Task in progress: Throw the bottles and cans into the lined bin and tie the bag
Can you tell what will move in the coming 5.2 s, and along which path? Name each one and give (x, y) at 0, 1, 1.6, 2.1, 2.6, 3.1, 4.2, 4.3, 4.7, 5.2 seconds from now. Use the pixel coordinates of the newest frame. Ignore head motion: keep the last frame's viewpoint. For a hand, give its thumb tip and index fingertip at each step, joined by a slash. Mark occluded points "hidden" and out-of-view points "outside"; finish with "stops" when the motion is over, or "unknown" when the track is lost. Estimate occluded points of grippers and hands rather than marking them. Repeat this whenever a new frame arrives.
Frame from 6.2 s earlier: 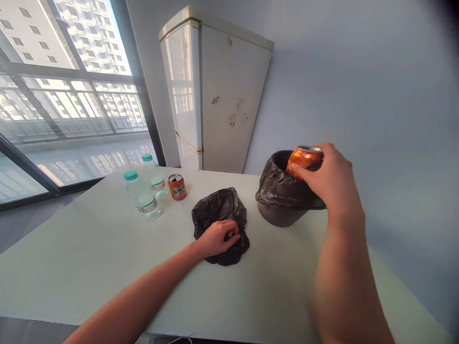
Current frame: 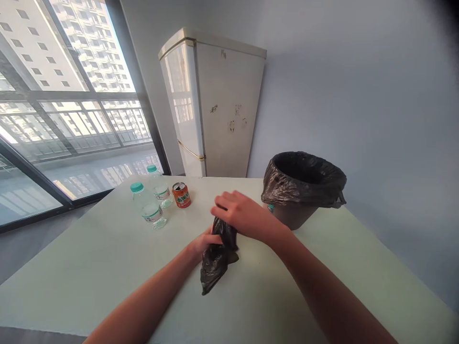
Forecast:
loose black plastic bag: (219, 250) (232, 228) (229, 223) (212, 204) (229, 213) (220, 218) (226, 220) (237, 244) (369, 279) (370, 287)
left hand: (228, 237)/(232, 235) (229, 233)/(237, 243) (226, 244)/(222, 250) (219, 222)/(214, 231) (232, 240)/(223, 246) (221, 221)/(219, 228) unknown
right hand: (228, 210)/(219, 213) (249, 204)/(238, 203) (240, 186)/(236, 181) (212, 216)/(212, 207) (218, 197)/(227, 203) (217, 219)/(218, 212) (233, 223)/(224, 217) (249, 242)/(229, 223) (378, 285)/(364, 261) (360, 284)/(372, 256)

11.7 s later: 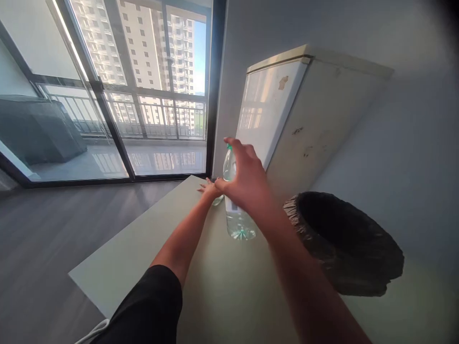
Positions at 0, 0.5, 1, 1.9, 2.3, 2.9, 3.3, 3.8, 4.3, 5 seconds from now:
clear bottle with teal cap: (237, 194) hidden hidden (378, 257) (378, 257) hidden hidden hidden hidden hidden
clear bottle with teal cap: hidden (233, 187) (224, 171) (368, 236) (368, 236) hidden hidden hidden hidden hidden
black bin liner: (344, 244) (344, 244) (344, 244) (344, 244) (344, 241) (358, 232) (424, 266) (453, 287) (439, 292) outside

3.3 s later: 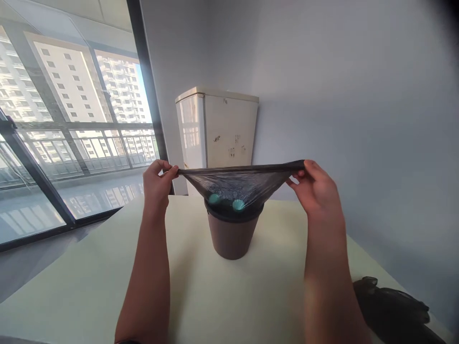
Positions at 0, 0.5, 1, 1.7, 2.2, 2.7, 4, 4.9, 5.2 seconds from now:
black bin liner: (235, 189) (235, 192) (238, 198) (241, 202) (241, 203) (241, 205) (235, 204) (228, 208) (233, 201)
left hand: (179, 167)/(170, 170) (162, 161)/(153, 164) (192, 212)/(201, 205) (219, 177)/(232, 176) (239, 183)/(237, 183) (241, 185)/(243, 181) (226, 172)/(226, 179) (232, 179)/(228, 198) (224, 179)/(222, 176)
right hand: (305, 160)/(308, 170) (318, 154)/(316, 169) (292, 160)/(286, 162) (259, 171)/(254, 176) (245, 175)/(244, 176) (240, 193)/(238, 182) (237, 188)/(228, 185) (235, 187)/(236, 198) (249, 179)/(257, 194)

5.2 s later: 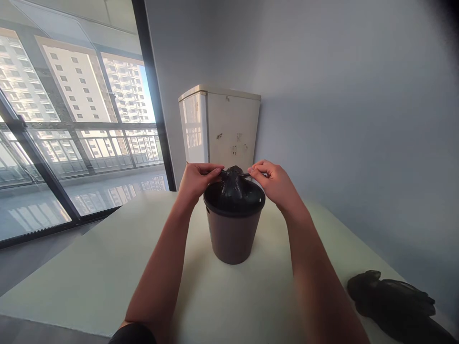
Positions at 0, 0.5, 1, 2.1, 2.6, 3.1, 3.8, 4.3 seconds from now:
loose black plastic bag: (393, 306) (393, 306) (393, 306) (393, 306) (393, 306) (382, 305) (259, 191) (235, 169)
black bin liner: (234, 191) (237, 195) (236, 195) hidden (311, 224) (300, 233) stops
left hand: (226, 168)/(223, 167) (242, 179)/(242, 171) (245, 176)/(249, 172) (237, 175)/(234, 176) (238, 180)/(236, 180) (242, 185)/(239, 184) (242, 191)/(249, 189) (196, 159)/(198, 152)
right hand: (250, 169)/(258, 184) (254, 161)/(256, 178) (239, 183)/(237, 189) unknown

